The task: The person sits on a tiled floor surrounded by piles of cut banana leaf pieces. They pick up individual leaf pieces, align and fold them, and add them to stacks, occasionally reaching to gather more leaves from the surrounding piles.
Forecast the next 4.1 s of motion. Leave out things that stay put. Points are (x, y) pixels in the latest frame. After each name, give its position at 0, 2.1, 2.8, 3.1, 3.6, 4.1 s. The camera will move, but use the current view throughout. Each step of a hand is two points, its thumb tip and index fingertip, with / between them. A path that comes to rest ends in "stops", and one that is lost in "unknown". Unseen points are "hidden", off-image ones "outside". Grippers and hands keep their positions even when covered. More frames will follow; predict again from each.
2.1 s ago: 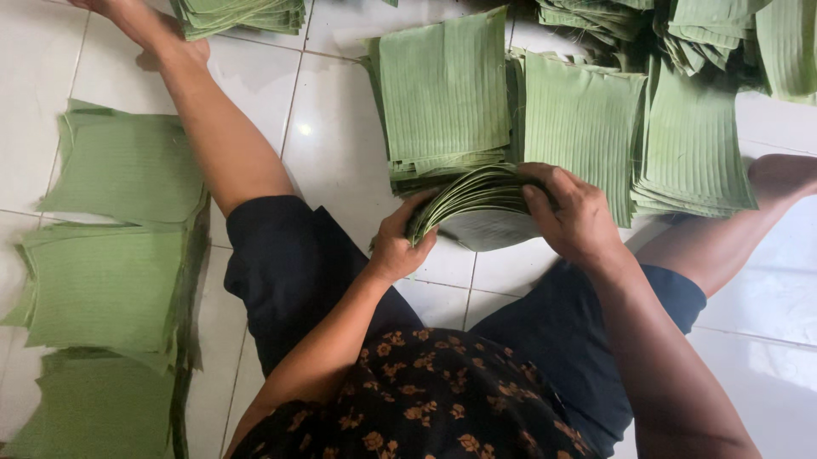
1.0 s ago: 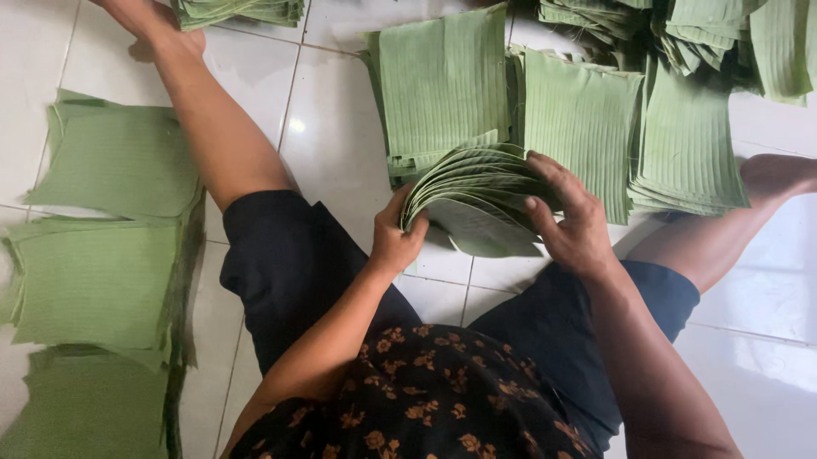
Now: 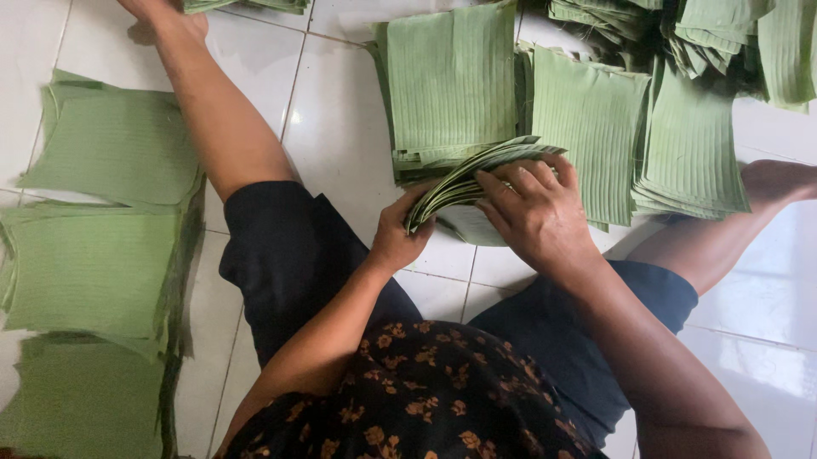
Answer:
bundle of banana leaf pieces: (470, 185) (443, 198) (454, 193) (481, 235) (475, 219) (483, 201)
left hand: (434, 216)/(437, 182) (384, 197)/(381, 181) (393, 200)/(393, 188) (425, 223)/(434, 204) (431, 207)/(431, 198) (437, 209)/(435, 180)

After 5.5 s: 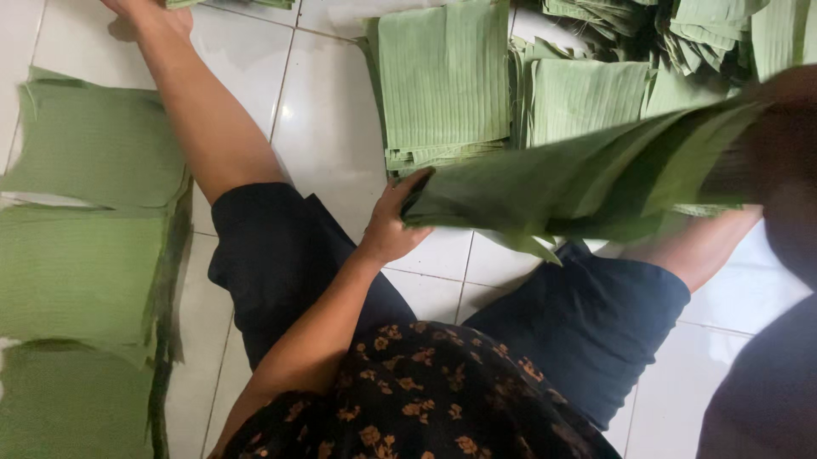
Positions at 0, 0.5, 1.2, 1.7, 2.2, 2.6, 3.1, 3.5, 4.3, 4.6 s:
bundle of banana leaf pieces: (460, 210) (465, 204) (483, 198) (484, 196) (490, 197) (469, 247) (446, 226) (464, 228) (486, 188) (460, 190)
bunch of banana leaf pieces: (613, 172) (707, 96) (589, 102) stops
single banana leaf piece: hidden hidden hidden (592, 129) (783, 118) (560, 79) (470, 70) (465, 78) stops
left hand: (435, 219)/(429, 174) (403, 202)/(404, 192) (406, 205)/(406, 195) (405, 206)/(405, 195) (411, 212)/(415, 193) (426, 246)/(436, 226) (422, 243)/(434, 227) (427, 240)/(438, 224) (426, 210)/(428, 190) (432, 219)/(435, 191)
right hand: (641, 159)/(646, 133) (751, 158)/(743, 154) (583, 226)/(579, 216) (655, 164)/(653, 166) outside/(813, 156) (680, 82)/(672, 85) (524, 116)/(522, 114) (538, 150)/(517, 154) (512, 216)/(519, 175) (483, 204)/(485, 186)

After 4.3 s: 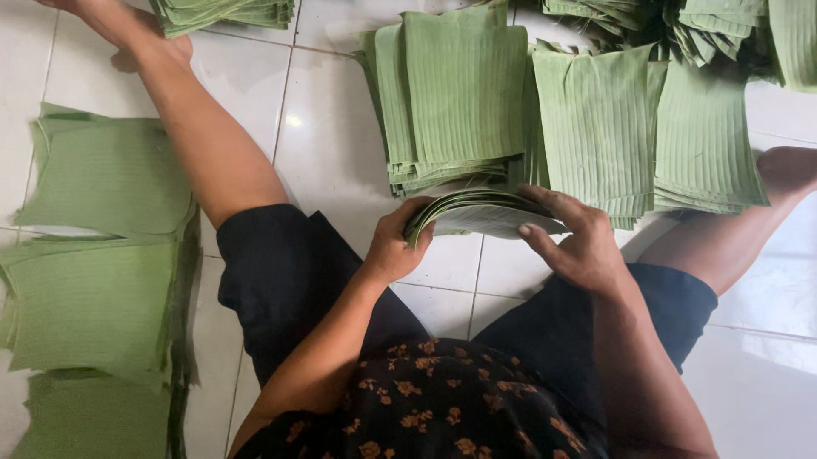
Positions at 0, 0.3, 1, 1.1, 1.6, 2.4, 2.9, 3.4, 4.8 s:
bundle of banana leaf pieces: (483, 214) (456, 218) (456, 239) (459, 246) (473, 270) (430, 269) (430, 269) (430, 269) (463, 263)
bunch of banana leaf pieces: hidden hidden (584, 218) (589, 234) (558, 72) (466, 95) (445, 113) (568, 15) (467, 99)
left hand: (431, 224)/(432, 203) (437, 233)/(439, 205) (440, 230)/(442, 191) (444, 228)/(449, 202) (436, 261)/(460, 249) (372, 205)/(377, 192) (451, 223)/(443, 228) (471, 301)/(472, 298) (484, 254)/(473, 222)
right hand: (518, 229)/(523, 186) (487, 217)/(489, 200) (676, 189)/(667, 182) (697, 178)/(690, 171) (759, 28)/(741, 28) (610, 53)/(614, 55) (540, 51)/(551, 54) outside (524, 253)/(526, 241)

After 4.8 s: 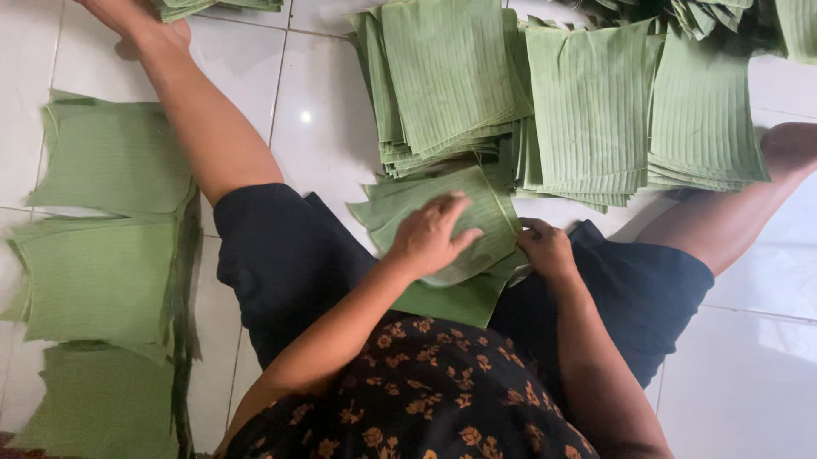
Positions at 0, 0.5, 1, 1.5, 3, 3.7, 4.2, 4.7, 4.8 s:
bundle of banana leaf pieces: (449, 236) (444, 237) (439, 199) (467, 292) (450, 245) (463, 245) (472, 211) (474, 216) (488, 203)
left hand: (474, 232)/(464, 200) (433, 213)/(436, 161) (397, 190)/(389, 182) (397, 267)/(404, 257) (441, 181)/(465, 168) (419, 207)/(431, 189) (422, 213)/(423, 201) (430, 214)/(429, 199) (428, 220)/(430, 199)
right hand: (520, 234)/(523, 222) (506, 242)/(505, 235) (503, 242)/(503, 228) (522, 219)/(526, 204) (514, 153)/(528, 115) (516, 222)/(507, 212) (501, 219)/(501, 208) (509, 220)/(511, 204) (511, 221)/(511, 206)

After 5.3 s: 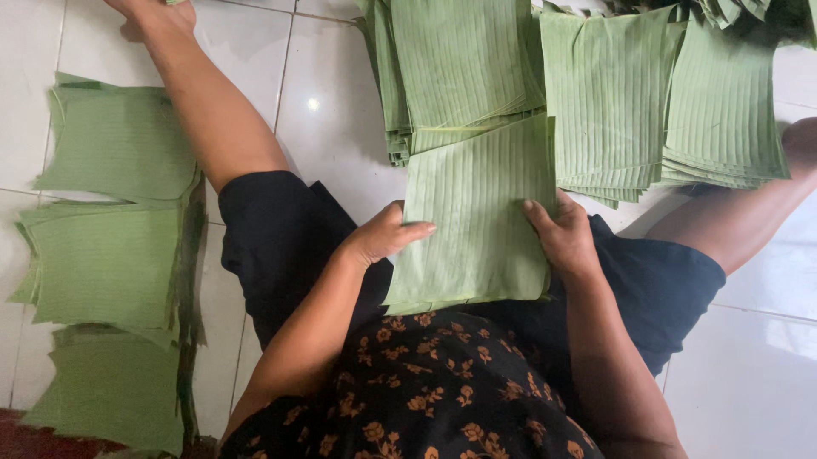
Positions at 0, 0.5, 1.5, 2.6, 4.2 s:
bundle of banana leaf pieces: (475, 217) (491, 205) (195, 172) (105, 255) (103, 267)
left hand: (429, 227)/(433, 211) (433, 217)/(442, 201) (173, 227)/(158, 211) (160, 284)/(143, 262) outside
right hand: (532, 204)/(529, 191) (507, 219)/(507, 205) (466, 234)/(460, 227) (468, 231)/(463, 233) (450, 243)/(443, 248)

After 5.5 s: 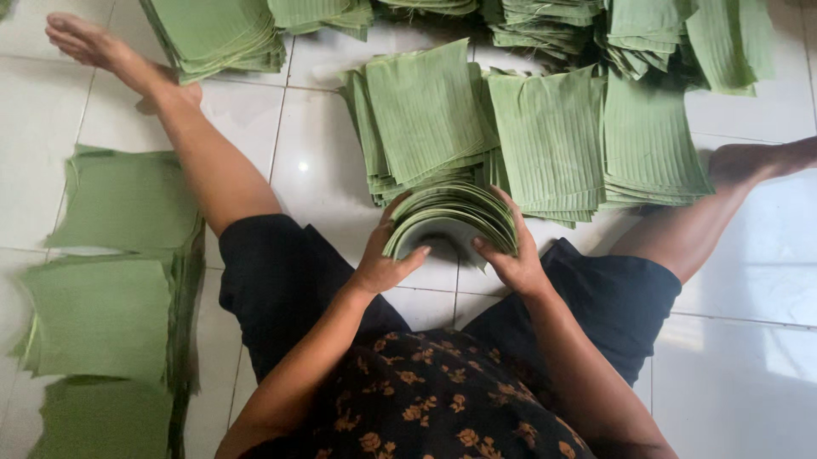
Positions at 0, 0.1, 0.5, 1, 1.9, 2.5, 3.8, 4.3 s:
thick bundle of banana leaf pieces: (452, 222) (459, 220) (453, 237) (456, 211) (467, 222) (464, 214) (457, 205) (458, 218)
bunch of banana leaf pieces: hidden hidden hidden hidden (515, 170) hidden (522, 118) (522, 118)
left hand: (420, 248)/(418, 213) (423, 247)/(419, 205) (419, 234)/(418, 207) (417, 232)/(409, 199) (423, 236)/(420, 216) (418, 234)/(417, 216) (431, 246)/(419, 208) (425, 236)/(420, 212)
right hand: (479, 242)/(495, 199) (477, 240)/(490, 203) (497, 218)/(496, 198) (487, 210)/(488, 169) (557, 144)/(563, 129) unknown

